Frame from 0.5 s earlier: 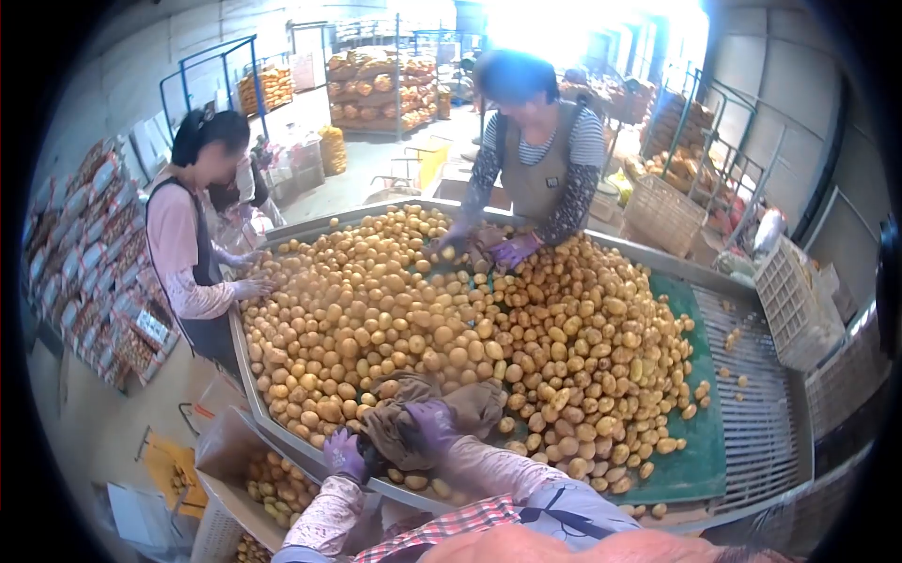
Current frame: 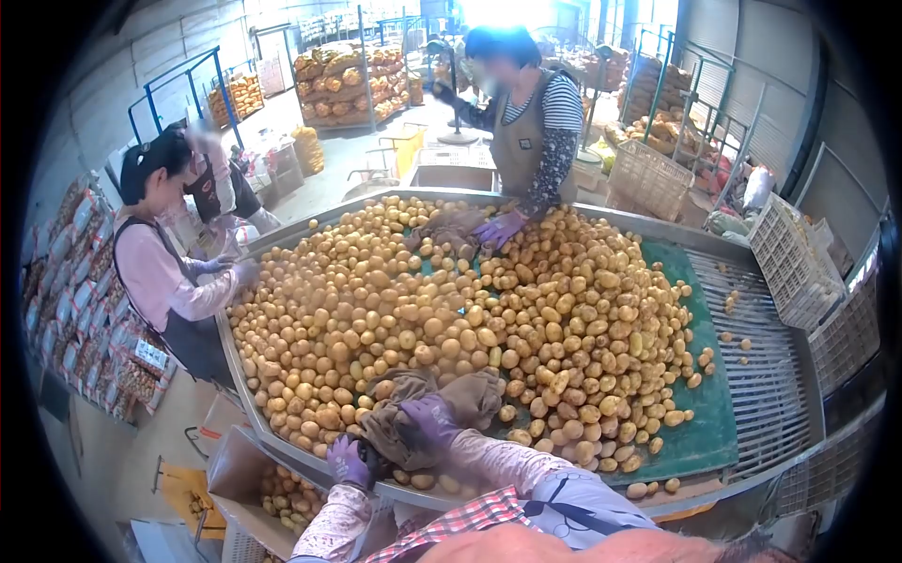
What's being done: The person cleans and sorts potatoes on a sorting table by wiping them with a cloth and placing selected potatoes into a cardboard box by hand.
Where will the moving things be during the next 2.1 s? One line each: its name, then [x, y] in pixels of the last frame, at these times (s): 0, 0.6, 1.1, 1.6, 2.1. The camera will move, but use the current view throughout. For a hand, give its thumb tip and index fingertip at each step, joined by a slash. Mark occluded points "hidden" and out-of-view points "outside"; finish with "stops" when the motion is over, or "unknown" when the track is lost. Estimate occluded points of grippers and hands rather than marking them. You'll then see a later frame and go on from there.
brown wiping cloth: [427, 414] [417, 417] [415, 420] [412, 420] [401, 408]
left hand: [373, 452]/[361, 444] [374, 451]/[365, 455] [377, 454]/[367, 455] [378, 451]/[365, 450] [345, 407]/[352, 408]
right hand: [410, 415]/[402, 405] [403, 421]/[399, 406] [405, 413]/[398, 406] [398, 420]/[395, 403] [401, 375]/[401, 372]

